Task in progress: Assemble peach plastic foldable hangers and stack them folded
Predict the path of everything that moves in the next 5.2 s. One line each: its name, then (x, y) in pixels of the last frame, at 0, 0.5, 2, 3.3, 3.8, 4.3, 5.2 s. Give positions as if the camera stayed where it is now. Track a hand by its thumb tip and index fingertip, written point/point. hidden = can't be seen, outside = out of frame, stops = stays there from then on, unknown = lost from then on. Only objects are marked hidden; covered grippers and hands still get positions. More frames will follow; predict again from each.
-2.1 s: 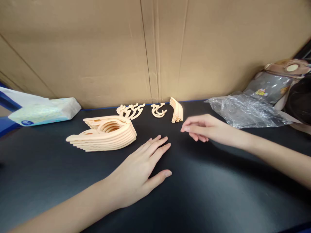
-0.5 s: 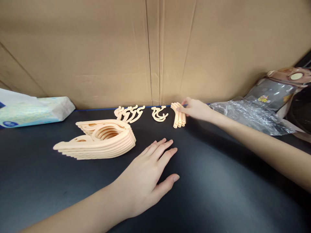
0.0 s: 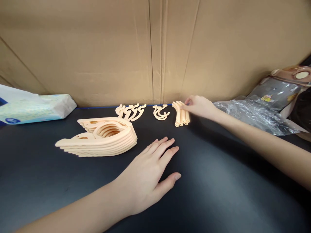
peach curved hanger arm: (185, 113) (186, 110) (188, 185) (193, 190) stops
peach curved hanger arm: (183, 113) (184, 110) (188, 177) (191, 180) stops
peach plastic hanger hook: hidden hidden hidden (161, 117) (163, 130) (164, 163) (162, 166)
right hand: (181, 108)/(185, 106) (183, 105)/(186, 103) (203, 194)/(192, 183) (169, 112)/(170, 114) (174, 129)/(177, 132) (182, 158)/(180, 166) (195, 166)/(186, 166)

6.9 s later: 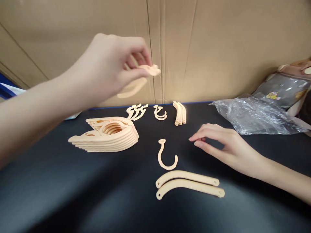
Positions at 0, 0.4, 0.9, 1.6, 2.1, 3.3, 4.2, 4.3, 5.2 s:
peach plastic hanger hook: (161, 161) (161, 161) (161, 161) (161, 161) (165, 159) (163, 157) (157, 139) (158, 143) (184, 157)
peach notched hanger end piece: (138, 83) (190, 144) (184, 140) (185, 142) (190, 140) (190, 142) (190, 144) stops
peach notched hanger end piece: (138, 88) (187, 149) (184, 143) (185, 146) (190, 143) (190, 146) (190, 149) stops
left hand: (158, 76)/(147, 72) (201, 143)/(198, 143) (170, 145)/(172, 140) (162, 142)/(170, 138) (166, 147)/(162, 150) (175, 160)/(178, 148) (162, 162)/(163, 159) (165, 168)/(166, 165) (171, 190)/(173, 181)
right hand: (197, 143)/(191, 143) (198, 143)/(193, 141) (199, 134)/(194, 130) (196, 139)/(192, 137) (199, 137)/(195, 135) (197, 138)/(194, 137) (200, 142)/(191, 135) (199, 147)/(187, 131) (190, 172)/(188, 173)

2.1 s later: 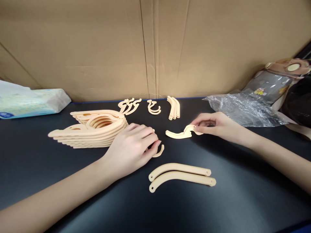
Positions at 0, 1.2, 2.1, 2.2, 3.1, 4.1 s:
peach curved hanger arm: (182, 175) (182, 175) (182, 175) (182, 175) (182, 175) (185, 181)
peach plastic hanger hook: (158, 154) (156, 152) (150, 134) (151, 137) (177, 151) (186, 132)
left hand: (159, 139)/(155, 144) (168, 153)/(171, 141) (154, 154)/(155, 152) (157, 160)/(158, 157) (162, 181)/(165, 173) (162, 164)/(160, 163)
right hand: (192, 129)/(189, 129) (190, 130)/(187, 130) (193, 134)/(184, 127) (192, 138)/(180, 123) (183, 162)/(180, 164) (183, 149)/(188, 146)

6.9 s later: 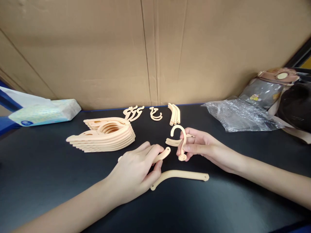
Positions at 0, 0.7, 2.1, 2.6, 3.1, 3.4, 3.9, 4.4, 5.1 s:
peach curved hanger arm: (159, 157) (168, 157) (169, 157) (170, 157) (171, 157) (171, 157) (170, 157) (169, 156) (155, 160)
left hand: (157, 160)/(162, 160) (163, 162)/(170, 156) (162, 160)/(173, 153) (163, 161)/(171, 154) (162, 160)/(171, 153) (164, 160)/(171, 154) (163, 160)/(170, 154) (163, 160)/(170, 152) (163, 159)/(166, 157)
right hand: (181, 148)/(182, 144) (183, 144)/(180, 133) (180, 143)/(180, 134) (181, 143)/(182, 133) (181, 143)/(183, 132) (181, 143)/(183, 133) (181, 144)/(181, 130) (181, 145)/(181, 129) (176, 162)/(180, 151)

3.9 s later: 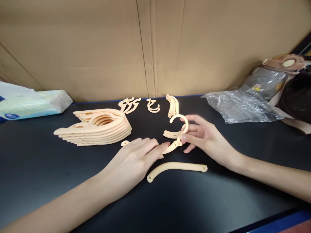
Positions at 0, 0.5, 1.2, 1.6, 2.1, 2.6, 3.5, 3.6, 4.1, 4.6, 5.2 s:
peach curved hanger arm: (167, 150) (165, 149) (151, 153) (144, 166) (135, 167) (133, 169) (135, 175) stops
peach curved hanger arm: (176, 166) (176, 166) (176, 166) (173, 167) (178, 154) (175, 153) (172, 160) (172, 161) (173, 164) (174, 163) (177, 162)
peach plastic hanger hook: (187, 124) (187, 125) (177, 123) (164, 127) (156, 125) (161, 130) (164, 134) (163, 133) (164, 131) (166, 132) (167, 135)
left hand: (160, 153)/(167, 147) (160, 153)/(167, 145) (159, 152)/(162, 149) (163, 146)/(158, 159) (160, 143)/(157, 153) (158, 142)/(165, 147) (166, 153)/(165, 164) (167, 153)/(165, 164) (164, 152)/(168, 156) (165, 152)/(168, 155) (165, 153)/(168, 163)
right hand: (179, 136)/(179, 121) (179, 137)/(179, 120) (174, 154)/(178, 143) (177, 166)/(172, 167) (178, 159)/(178, 161) (177, 156)/(175, 152) (177, 164)/(181, 162) (176, 165)/(180, 162) stops

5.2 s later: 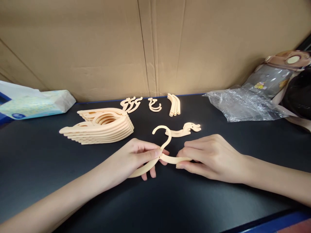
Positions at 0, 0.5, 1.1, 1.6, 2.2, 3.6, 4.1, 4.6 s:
peach curved hanger arm: (139, 172) (142, 173) (121, 173) (101, 173) (165, 166) (174, 161) (174, 154) (190, 155)
peach curved hanger arm: (180, 160) (184, 150) (179, 139) (177, 136) (181, 126) (179, 139) (177, 135) (174, 137)
peach plastic hanger hook: (169, 133) (170, 136) (170, 136) (172, 137) (180, 136) (175, 144) (174, 140) hidden
peach notched hanger end piece: (183, 131) (183, 131) (183, 131) (183, 131) hidden (183, 130) (183, 117) (169, 138)
left hand: (167, 150)/(171, 160) (172, 161)/(171, 166) (172, 159)/(160, 172) (171, 164)/(165, 173) (168, 169)/(172, 157) (161, 157)/(171, 142) (157, 154)/(172, 141) (163, 166)/(182, 158)
right hand: (180, 163)/(182, 162) (181, 158)/(181, 152) (180, 166)/(172, 148) (179, 167)/(172, 149) (184, 148)/(186, 144) (191, 129)/(188, 127) (193, 124)/(192, 127) (187, 143)/(183, 150)

